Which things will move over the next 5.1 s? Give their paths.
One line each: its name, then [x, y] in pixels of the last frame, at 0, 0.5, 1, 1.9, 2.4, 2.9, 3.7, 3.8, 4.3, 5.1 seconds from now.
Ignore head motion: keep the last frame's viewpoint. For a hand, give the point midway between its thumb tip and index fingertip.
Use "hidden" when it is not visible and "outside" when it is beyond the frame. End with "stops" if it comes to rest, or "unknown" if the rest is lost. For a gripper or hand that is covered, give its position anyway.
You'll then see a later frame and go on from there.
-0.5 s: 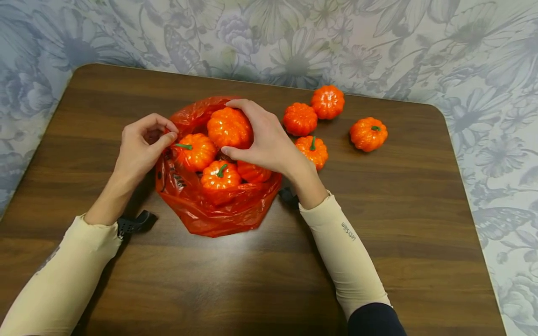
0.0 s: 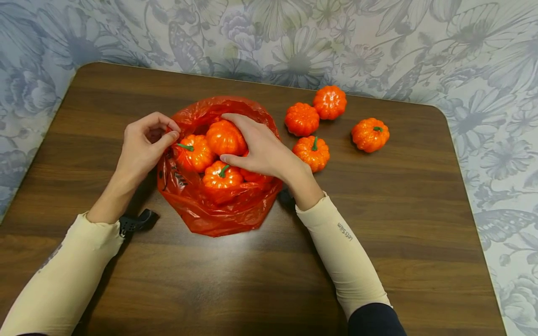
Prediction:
small orange pumpkin: [370, 135] [370, 135] [370, 135] [370, 135] [370, 135] [370, 135] [369, 138] [368, 138] [367, 138] [355, 133]
right hand: [220, 136] [219, 134] [220, 124] [287, 130] [346, 127] [381, 125] [373, 139] [372, 138] [370, 138] [358, 131]

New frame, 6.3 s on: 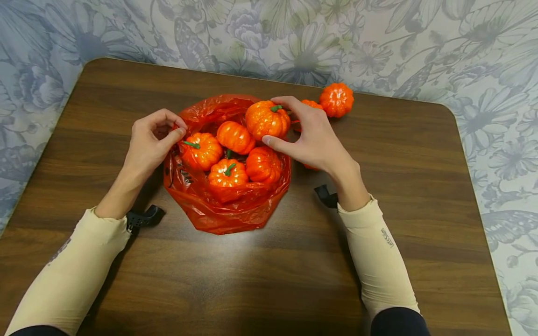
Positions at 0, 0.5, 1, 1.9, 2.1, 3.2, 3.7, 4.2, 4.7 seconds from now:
small orange pumpkin: [267, 122] [255, 120] [253, 119] [254, 120] [255, 121] [255, 116] stops
red plastic bag: [227, 167] [227, 167] [227, 168] [227, 167] [228, 167] [232, 159] [233, 152] stops
left hand: [181, 127] [181, 126] [181, 127] [187, 128] [191, 126] [189, 116] stops
right hand: [268, 119] [255, 118] [256, 121] [258, 125] [260, 125] [262, 121] [267, 115] [277, 110] [312, 115]

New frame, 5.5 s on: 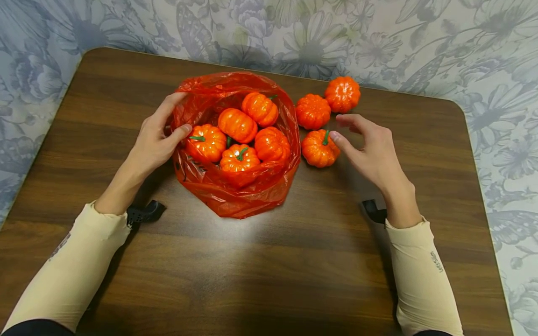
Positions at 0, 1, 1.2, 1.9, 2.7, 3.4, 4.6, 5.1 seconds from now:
small orange pumpkin: [320, 149] [321, 149] [323, 147] [326, 135] [277, 99] [235, 91] [211, 106] [205, 111]
right hand: [335, 127] [322, 147] [323, 147] [327, 136] [279, 99] [234, 91] [217, 96] [206, 109]

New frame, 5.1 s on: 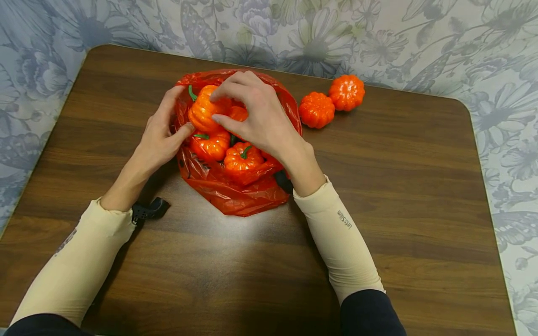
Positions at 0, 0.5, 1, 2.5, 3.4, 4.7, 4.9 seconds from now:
right hand: [211, 107] [222, 106] [239, 93] [325, 87] [306, 111] [309, 97] [302, 98]

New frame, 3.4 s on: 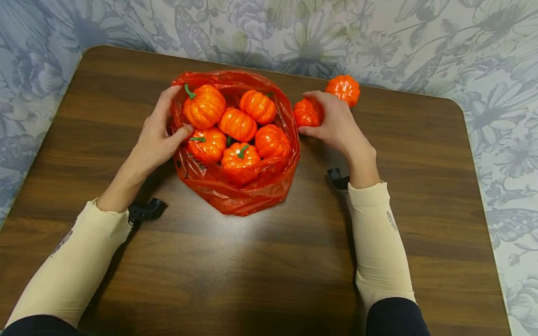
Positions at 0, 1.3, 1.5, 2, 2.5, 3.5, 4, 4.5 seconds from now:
small orange pumpkin: [308, 114] [312, 101] [304, 102] [282, 110] [265, 119] [232, 143] [229, 146] [227, 146]
right hand: [301, 111] [304, 97] [297, 98] [275, 107] [256, 116] [220, 143] stops

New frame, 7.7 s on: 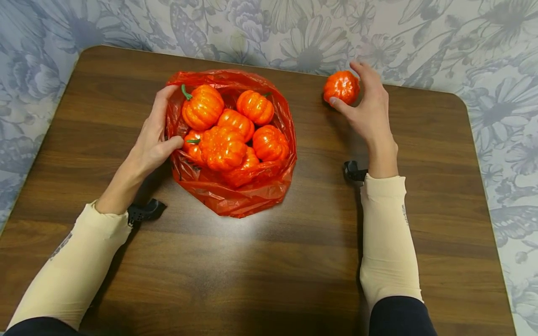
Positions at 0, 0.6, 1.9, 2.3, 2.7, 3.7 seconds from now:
right hand: [342, 79] [336, 90] [332, 91] stops

